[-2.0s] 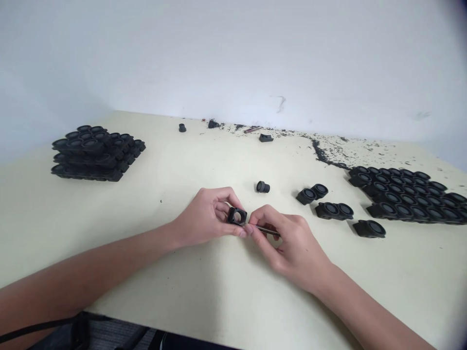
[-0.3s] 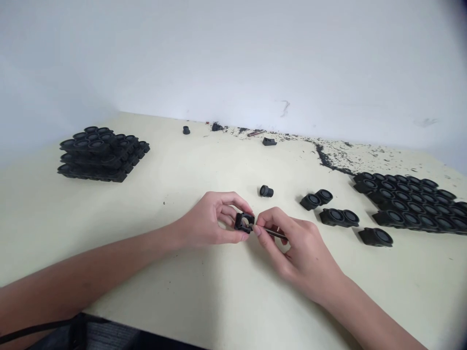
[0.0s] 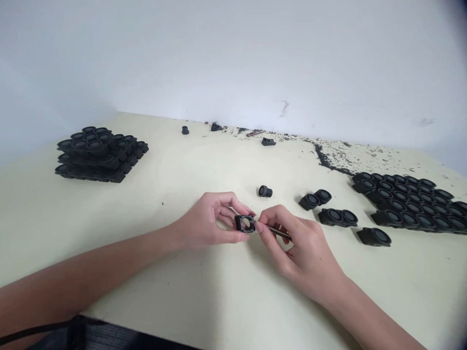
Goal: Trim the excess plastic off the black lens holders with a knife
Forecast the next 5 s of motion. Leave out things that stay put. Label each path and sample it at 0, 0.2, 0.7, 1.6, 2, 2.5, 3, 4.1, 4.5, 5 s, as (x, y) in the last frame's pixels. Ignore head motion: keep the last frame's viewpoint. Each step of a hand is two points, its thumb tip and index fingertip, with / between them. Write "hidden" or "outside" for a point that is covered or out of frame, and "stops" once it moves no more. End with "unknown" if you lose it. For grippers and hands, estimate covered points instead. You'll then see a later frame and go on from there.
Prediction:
square black lens holder base: (245, 224) (241, 220) (240, 223) (237, 205) (240, 206) (239, 211) stops
round black lens barrel: (265, 192) (265, 192) (265, 192) (265, 192) (265, 192) (265, 192) (264, 193) (245, 214) (245, 219) (247, 220)
metal utility knife: (277, 232) (273, 236) (271, 235) (268, 234) (269, 233) (278, 210) (277, 200) (275, 227) (274, 229) (275, 232)
left hand: (251, 241)/(247, 220) (253, 245)/(246, 211) (249, 248)/(242, 219) (248, 216)/(248, 201) (246, 221)/(235, 199) (246, 221)/(245, 208) (247, 223)/(245, 200) (251, 227)/(251, 206) (251, 230)/(256, 216) (252, 232)/(256, 217)
right hand: (261, 228)/(264, 228) (257, 234)/(260, 235) (257, 231)/(259, 232) (255, 224)/(256, 229) (256, 226)/(256, 230) (264, 211)/(271, 204) (269, 200)/(269, 194) (259, 223)/(262, 227) (258, 224)/(258, 226) (259, 224)/(260, 231)

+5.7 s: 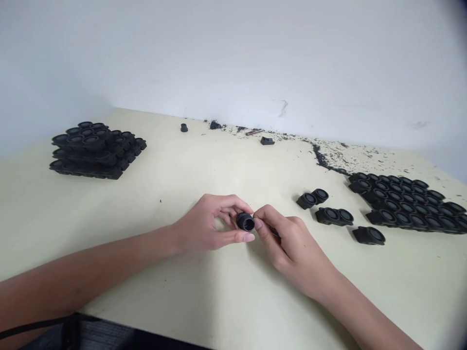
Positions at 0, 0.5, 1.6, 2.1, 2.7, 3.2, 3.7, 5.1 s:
left hand: (253, 241)/(253, 219) (251, 238)/(250, 215) (254, 243)/(255, 216) (250, 239)/(251, 212) (250, 242)/(253, 221) (246, 230)/(249, 222) (243, 225)/(246, 218) (236, 227)/(248, 225)

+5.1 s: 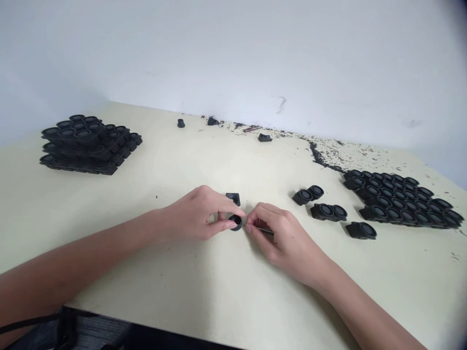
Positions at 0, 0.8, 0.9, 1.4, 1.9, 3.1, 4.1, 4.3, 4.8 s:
square black lens holder base: (233, 198) (233, 198) (233, 198) (232, 201) (233, 200) (243, 209) (242, 217) (242, 218) (239, 220)
round black lens barrel: (235, 222) (234, 224) (234, 224) (243, 220) (252, 214) (256, 213) (256, 219) (254, 221) (253, 224)
metal utility knife: (264, 230) (270, 218) (270, 219) (283, 226) stops
left hand: (233, 222)/(244, 221) (229, 194)/(235, 170) (231, 199)/(236, 168) (235, 210)/(238, 197) (229, 209)/(243, 199) (244, 221)/(253, 202) (243, 210)/(237, 232) (242, 209)/(234, 235) (245, 201)/(228, 243)
right hand: (252, 225)/(250, 230) (259, 213)/(260, 213) (258, 214)/(259, 211) (242, 224)/(238, 217) (251, 221)/(245, 212) (249, 225)/(258, 206) (250, 230)/(262, 214) (251, 231)/(258, 218) (259, 233)/(254, 231)

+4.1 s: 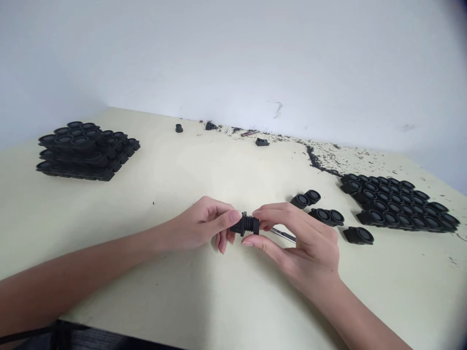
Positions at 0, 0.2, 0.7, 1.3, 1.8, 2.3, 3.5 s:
round black lens barrel: (252, 226) (251, 227) (250, 230) (248, 236) (252, 222) (251, 216) (248, 221)
left hand: (240, 217)/(233, 239) (239, 216)/(231, 242) (241, 208)/(224, 251) (242, 213)/(226, 251) (245, 236)/(243, 220) (246, 229)/(245, 215) (246, 238)/(245, 224)
right hand: (246, 238)/(258, 222) (248, 238)/(254, 225) (256, 240)/(250, 238) (241, 250)/(252, 231) (257, 219)/(251, 218) (257, 225)/(253, 210) (254, 228)/(255, 223)

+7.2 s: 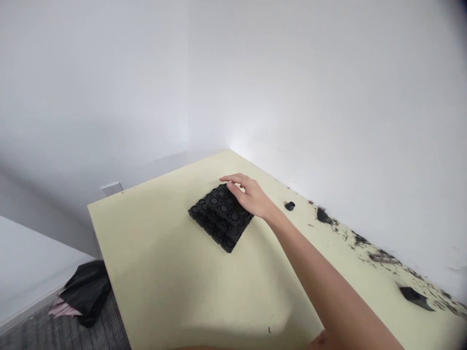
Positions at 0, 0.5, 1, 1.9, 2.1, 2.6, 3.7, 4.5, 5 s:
right hand: (229, 183)/(221, 182) (227, 187)/(219, 186) (272, 195)/(263, 189) outside outside outside outside outside outside

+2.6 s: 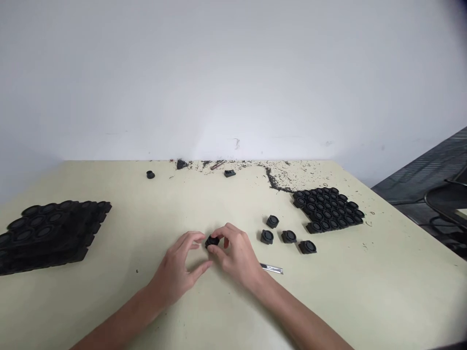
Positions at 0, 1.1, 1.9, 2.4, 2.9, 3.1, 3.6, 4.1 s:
square black lens holder base: (212, 243) (210, 259) (204, 255) (203, 254) (199, 256) (202, 260) (192, 259) (192, 259)
round black lens barrel: (215, 240) (215, 256) (211, 253) (211, 252) (208, 254) (210, 256) (204, 259) (204, 259)
left hand: (206, 260)/(206, 241) (209, 260)/(215, 251) (207, 263)/(206, 250) (208, 259)/(204, 256) (202, 243)/(195, 270) (203, 245)/(197, 274) (198, 243)/(191, 259) (197, 243)/(190, 259)
right hand: (214, 246)/(212, 238) (216, 256)/(222, 265) (213, 260)/(214, 257) (213, 254)/(214, 258) (210, 261)/(209, 249) (213, 256)/(211, 262) (212, 272)/(203, 255) (213, 270)/(202, 257)

